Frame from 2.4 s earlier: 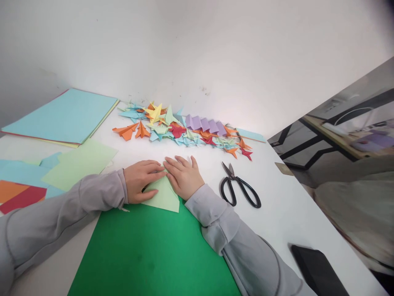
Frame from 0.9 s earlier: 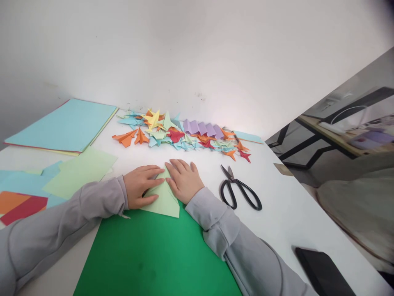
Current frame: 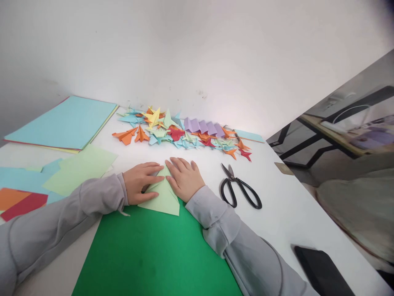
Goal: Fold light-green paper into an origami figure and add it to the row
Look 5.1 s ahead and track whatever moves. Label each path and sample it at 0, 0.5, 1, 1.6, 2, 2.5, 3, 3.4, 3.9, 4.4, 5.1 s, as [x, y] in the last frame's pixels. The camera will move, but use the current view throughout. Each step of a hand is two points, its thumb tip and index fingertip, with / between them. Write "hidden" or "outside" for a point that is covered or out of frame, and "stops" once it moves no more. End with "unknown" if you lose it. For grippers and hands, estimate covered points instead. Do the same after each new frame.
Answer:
left hand: [156, 194]/[165, 180] [156, 194]/[165, 180] [157, 194]/[165, 180] [156, 194]/[165, 180] [159, 177]/[163, 179] [158, 180]/[165, 179] [158, 182]/[164, 178] [159, 181]/[163, 179] [151, 193]/[158, 187] [135, 212]/[145, 204] [163, 175]/[162, 173]

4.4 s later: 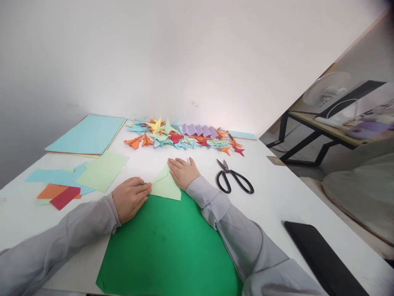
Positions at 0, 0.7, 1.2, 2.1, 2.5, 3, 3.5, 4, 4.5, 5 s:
light-green folded origami paper: [166, 184] [169, 187] [173, 188] [168, 187] [164, 186] [162, 187] [165, 196] [162, 194] [161, 193] [160, 191]
left hand: [148, 196]/[154, 192] [167, 170]/[167, 170] [167, 174]/[162, 181] [175, 177]/[167, 172] [174, 168]/[160, 173] [174, 168]/[167, 176] [173, 170]/[173, 177] [174, 168]/[160, 175] [174, 167]/[160, 172] [174, 165]/[159, 171]
right hand: [171, 171]/[167, 162] [171, 170]/[167, 163] [171, 168]/[167, 162] [170, 164]/[174, 161] [164, 161]/[171, 164] [171, 154]/[173, 167] [165, 162]/[173, 173] [166, 161]/[176, 171] [167, 160]/[177, 171] [169, 158]/[177, 171]

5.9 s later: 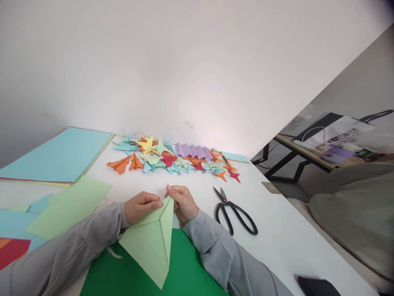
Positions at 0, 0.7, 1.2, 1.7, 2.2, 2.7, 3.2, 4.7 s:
light-green folded origami paper: [154, 238] [165, 232] [153, 248] [162, 234] [155, 244] [166, 229] [172, 221] [174, 224]
right hand: [167, 185]/[174, 202] [175, 180]/[177, 198] [160, 195]/[167, 210] [169, 182]/[173, 199] [163, 189]/[171, 206] [174, 179]/[178, 196] [179, 173]/[184, 192] [179, 175]/[184, 193]

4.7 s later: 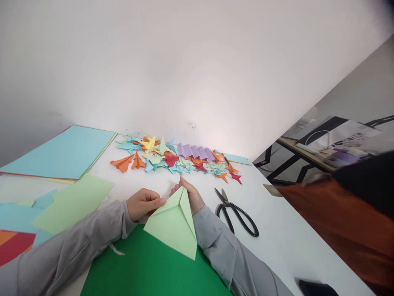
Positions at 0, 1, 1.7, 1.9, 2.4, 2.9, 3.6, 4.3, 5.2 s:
light-green folded origami paper: [175, 223] [158, 234] [159, 233] [151, 242] [161, 234] [174, 214] [173, 216] [149, 241] [148, 237]
left hand: [167, 198]/[152, 211] [169, 204]/[147, 213] [169, 203]/[161, 209] [169, 202]/[162, 209] [166, 204]/[157, 209] [166, 198]/[154, 206] [165, 195]/[151, 207] [169, 210]/[158, 215] [167, 198]/[159, 205]
right hand: [182, 174]/[185, 193] [173, 181]/[176, 198] [170, 184]/[172, 200] [160, 196]/[167, 207] [169, 186]/[176, 201] [181, 175]/[187, 192] [181, 175]/[188, 191] [158, 200]/[168, 207] [155, 206]/[166, 218]

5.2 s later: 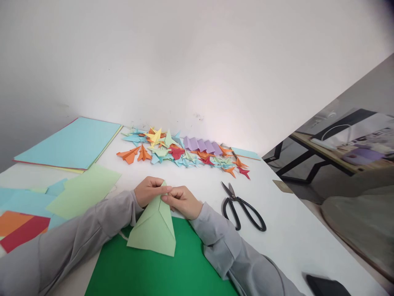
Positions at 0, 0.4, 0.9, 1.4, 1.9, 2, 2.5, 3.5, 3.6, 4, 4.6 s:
light-green folded origami paper: [155, 225] [163, 224] [161, 210] [160, 212] [168, 220] [168, 210] [174, 198] [168, 187] [167, 185] [167, 184] [169, 180]
left hand: [174, 189]/[165, 196] [171, 183]/[162, 195] [160, 168]/[155, 178] [163, 170]/[151, 182] [170, 181]/[161, 194] [171, 182]/[160, 194] [170, 183]/[153, 193] [158, 187]/[165, 185] [159, 192]/[166, 190] [158, 192]/[162, 192] [160, 184]/[159, 187]
right hand: [161, 196]/[172, 209] [162, 196]/[174, 206] [164, 193]/[176, 202] [168, 191]/[176, 205] [164, 190]/[169, 198] [170, 183]/[172, 191] [183, 170]/[183, 179] [173, 192]/[163, 188] [171, 195]/[163, 191] [173, 197]/[171, 192] [174, 185]/[176, 192]

